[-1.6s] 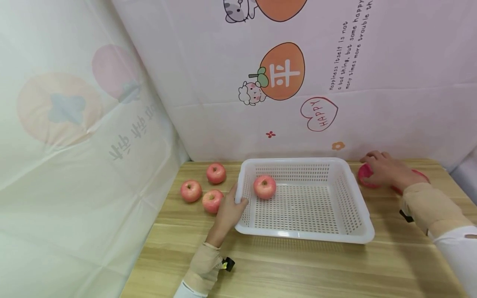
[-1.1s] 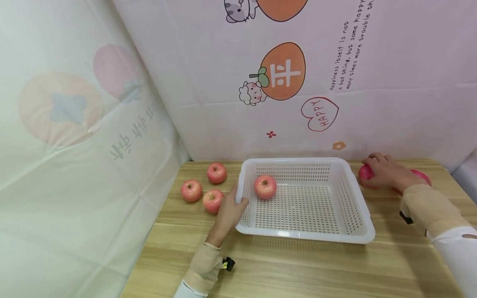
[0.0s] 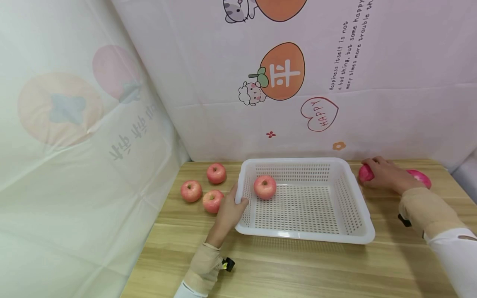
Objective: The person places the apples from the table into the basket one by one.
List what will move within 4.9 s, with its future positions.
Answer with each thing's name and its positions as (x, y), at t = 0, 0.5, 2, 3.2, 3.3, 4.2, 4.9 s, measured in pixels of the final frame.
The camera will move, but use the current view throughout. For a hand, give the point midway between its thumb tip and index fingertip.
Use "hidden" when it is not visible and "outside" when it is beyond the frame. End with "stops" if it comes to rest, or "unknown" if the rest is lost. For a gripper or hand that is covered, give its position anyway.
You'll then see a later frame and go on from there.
pink dragon fruit: (370, 175) (371, 175) (376, 165) (366, 161) (365, 161) (352, 161) (341, 164)
right hand: (368, 173) (368, 173) (374, 164) (363, 161) (361, 160) (349, 161) (338, 166)

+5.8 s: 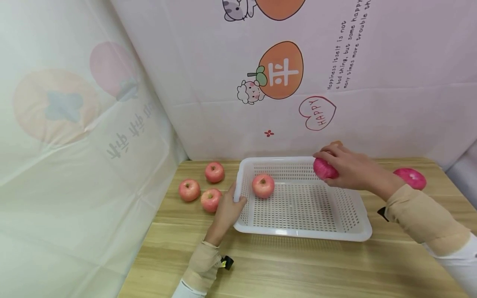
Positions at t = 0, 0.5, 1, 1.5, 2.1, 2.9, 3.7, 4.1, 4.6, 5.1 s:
pink dragon fruit: (326, 168) (319, 173) (312, 177) (303, 180) (297, 184) (289, 189) (280, 194) (278, 195) (274, 198) (272, 201)
right hand: (324, 170) (317, 175) (310, 181) (302, 185) (296, 188) (287, 192) (279, 197) (276, 199) (273, 201) (270, 204)

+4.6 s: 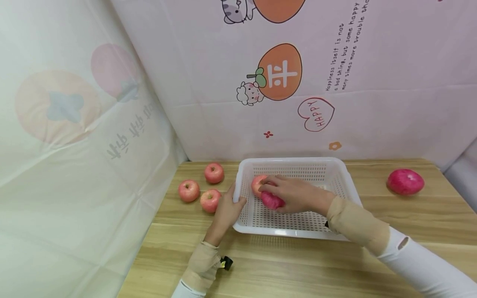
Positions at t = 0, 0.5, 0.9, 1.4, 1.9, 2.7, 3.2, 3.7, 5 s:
pink dragon fruit: (274, 198) (271, 201) (269, 203) (267, 206) (265, 210) stops
right hand: (272, 201) (269, 205) (267, 207) (265, 211) (265, 214) (265, 218) (265, 218) (264, 217) (280, 202)

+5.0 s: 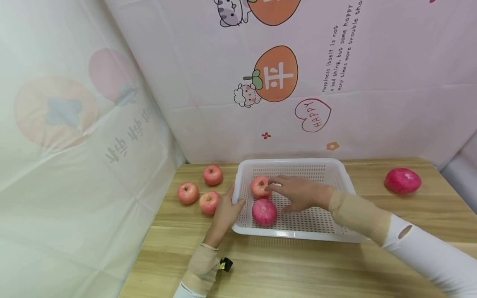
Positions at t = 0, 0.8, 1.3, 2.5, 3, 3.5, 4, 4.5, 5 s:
right hand: (279, 202) (297, 190) (308, 179) (331, 164) (343, 159) (361, 159) (379, 157) (392, 163) (396, 169)

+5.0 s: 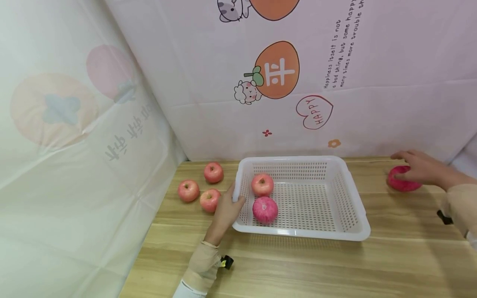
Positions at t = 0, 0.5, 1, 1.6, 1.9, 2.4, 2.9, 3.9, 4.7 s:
pink dragon fruit: (405, 178) (405, 178) (403, 178) (402, 178) (402, 178) (402, 177) (402, 176) (404, 172) (400, 170)
right hand: (400, 167) (401, 170) (404, 175) (403, 176) (403, 177) (403, 176) (403, 175) (405, 172) (398, 170)

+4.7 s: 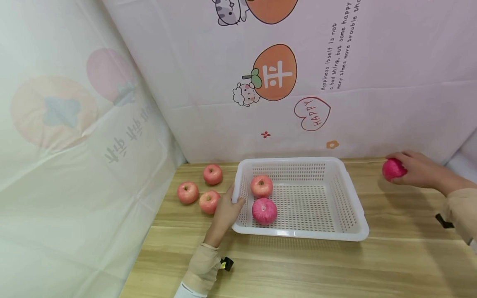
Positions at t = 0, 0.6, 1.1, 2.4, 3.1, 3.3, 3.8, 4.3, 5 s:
pink dragon fruit: (397, 170) (393, 168) (390, 167) (375, 164) (368, 162) (365, 161) (360, 161) (353, 161) (339, 161)
right hand: (395, 170) (393, 169) (389, 168) (374, 165) (366, 163) (363, 162) (357, 163) (351, 162) (338, 162)

